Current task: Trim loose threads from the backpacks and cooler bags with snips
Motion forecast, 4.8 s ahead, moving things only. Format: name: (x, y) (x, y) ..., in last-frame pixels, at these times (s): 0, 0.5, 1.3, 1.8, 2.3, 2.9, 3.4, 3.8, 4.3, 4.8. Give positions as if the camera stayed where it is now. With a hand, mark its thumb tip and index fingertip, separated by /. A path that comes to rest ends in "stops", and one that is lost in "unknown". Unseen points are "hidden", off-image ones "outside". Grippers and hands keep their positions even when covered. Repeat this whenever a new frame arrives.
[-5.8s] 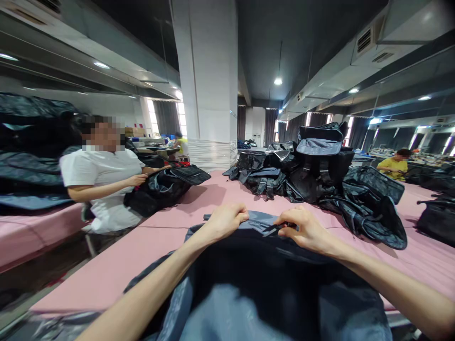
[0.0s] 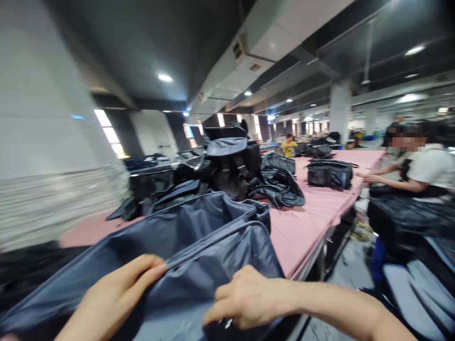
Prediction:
black camouflage cooler backpack: (178, 275) (187, 299) (190, 298) (191, 297) (190, 300) (190, 295) (191, 294) (193, 296) (200, 292) (199, 296)
small black thread snips: hidden (227, 232) (190, 262) (191, 259) (212, 231) (236, 225) (216, 273) (241, 247) (261, 223) (253, 226)
left hand: (168, 264)/(165, 277) (160, 263)/(164, 273) (165, 265)/(168, 274) (164, 266)/(168, 274) (165, 265)/(169, 273) (177, 273)/(178, 270) (183, 260)/(185, 268) (183, 261)/(184, 268) (152, 291)/(161, 277) (84, 335)/(79, 325)
right hand: (229, 303)/(207, 308) (222, 238)/(221, 231) (199, 255)/(193, 254) (199, 253)/(196, 253) (210, 236)/(206, 234) (236, 229)/(233, 222) (228, 277)/(219, 275) (245, 249)/(239, 242) (258, 230)/(256, 221) (248, 235)/(246, 224)

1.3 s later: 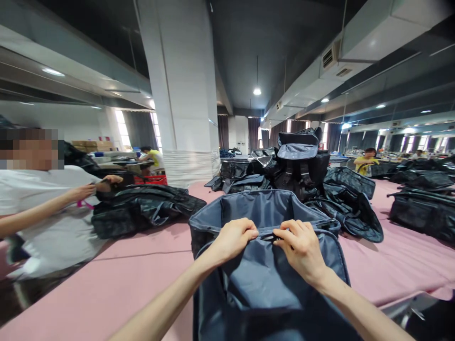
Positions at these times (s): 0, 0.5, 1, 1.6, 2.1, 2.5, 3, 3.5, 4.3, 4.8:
small black thread snips: (272, 238) (273, 237) (292, 222) (310, 227) (289, 258) (316, 248) (334, 237) (327, 235) (259, 238) (294, 211)
left hand: (255, 231)/(255, 239) (255, 232)/(255, 239) (255, 232)/(255, 239) (262, 242)/(262, 240) (266, 234)/(265, 241) (267, 234)/(265, 241) (249, 244)/(253, 238) (217, 249)/(212, 242) (222, 249)/(215, 241) (184, 289)/(206, 277)
right hand: (278, 237)/(275, 233) (279, 235)/(276, 234) (290, 225)/(287, 222) (310, 230)/(308, 223) (297, 268)/(292, 261) (319, 252)/(314, 243) (331, 241)/(327, 232) (321, 241)/(319, 230) (268, 237)/(258, 238) unknown

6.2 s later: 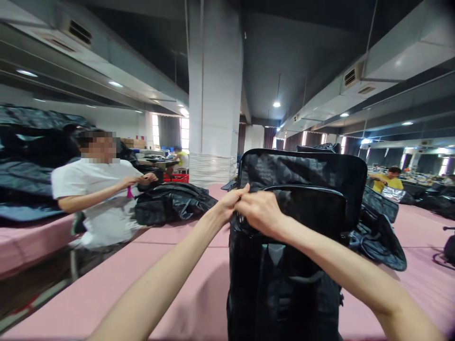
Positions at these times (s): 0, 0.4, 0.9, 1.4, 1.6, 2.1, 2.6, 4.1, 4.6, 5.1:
black camouflage cooler backpack: (290, 248) (283, 253) (293, 267) (289, 264) (293, 266) (294, 261) (298, 252) (294, 251) (296, 249) (296, 259)
small black thread snips: (316, 202) (297, 204) (299, 330) (357, 249) (349, 243) (351, 232) (368, 243) (355, 253) (363, 257) (370, 287)
right hand: (248, 211)/(247, 215) (297, 202)/(288, 203) (304, 301)/(297, 306) (355, 247)/(335, 237) (342, 247)/(328, 242) (342, 236)/(338, 239) (356, 236)/(351, 233) (354, 253)/(351, 250) (358, 257)/(354, 255) (361, 283)/(357, 276)

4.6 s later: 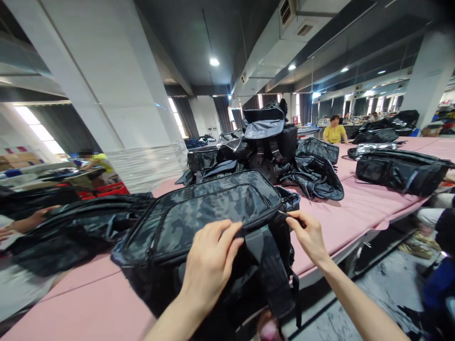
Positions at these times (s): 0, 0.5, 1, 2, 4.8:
black camouflage cooler backpack: (212, 248) (205, 266) (204, 272) (204, 276) (203, 266)
small black thread snips: (293, 218) (295, 250) (280, 254) (264, 261) (240, 289)
left hand: (238, 245)/(240, 234) (246, 268)/(251, 272) (243, 275)/(249, 276) (244, 278)/(250, 272) unknown
right hand: (288, 220)/(286, 219) (286, 251)/(285, 243) (271, 254)/(270, 249) (270, 263)/(265, 259) (238, 283)/(225, 286)

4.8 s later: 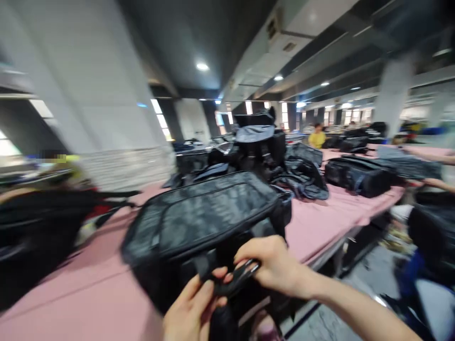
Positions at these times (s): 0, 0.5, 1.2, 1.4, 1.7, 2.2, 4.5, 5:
black camouflage cooler backpack: (210, 251) (200, 266) (202, 267) (202, 269) (206, 271) (204, 270) hidden (230, 245)
small black thread snips: (245, 269) (214, 251) (203, 264) (218, 255) (207, 262) (210, 260) hidden (268, 215)
right hand: (243, 264)/(231, 268) (209, 256)/(209, 253) (208, 261)/(205, 261) (213, 260)/(213, 255) (213, 259)/(212, 260) (214, 261)/(212, 259) unknown

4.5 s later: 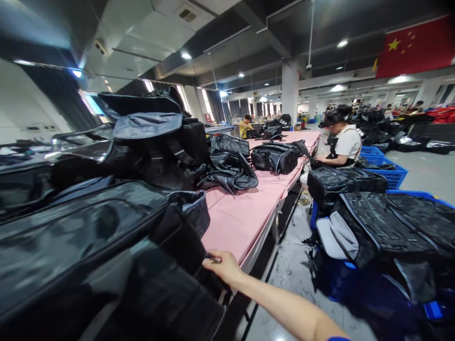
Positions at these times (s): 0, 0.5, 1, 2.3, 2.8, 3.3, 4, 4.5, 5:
black camouflage cooler backpack: hidden (113, 314) outside outside (144, 283) outside outside outside outside
small black thread snips: hidden (186, 231) hidden (215, 334) (210, 311) (205, 289) (194, 323) outside (193, 326)

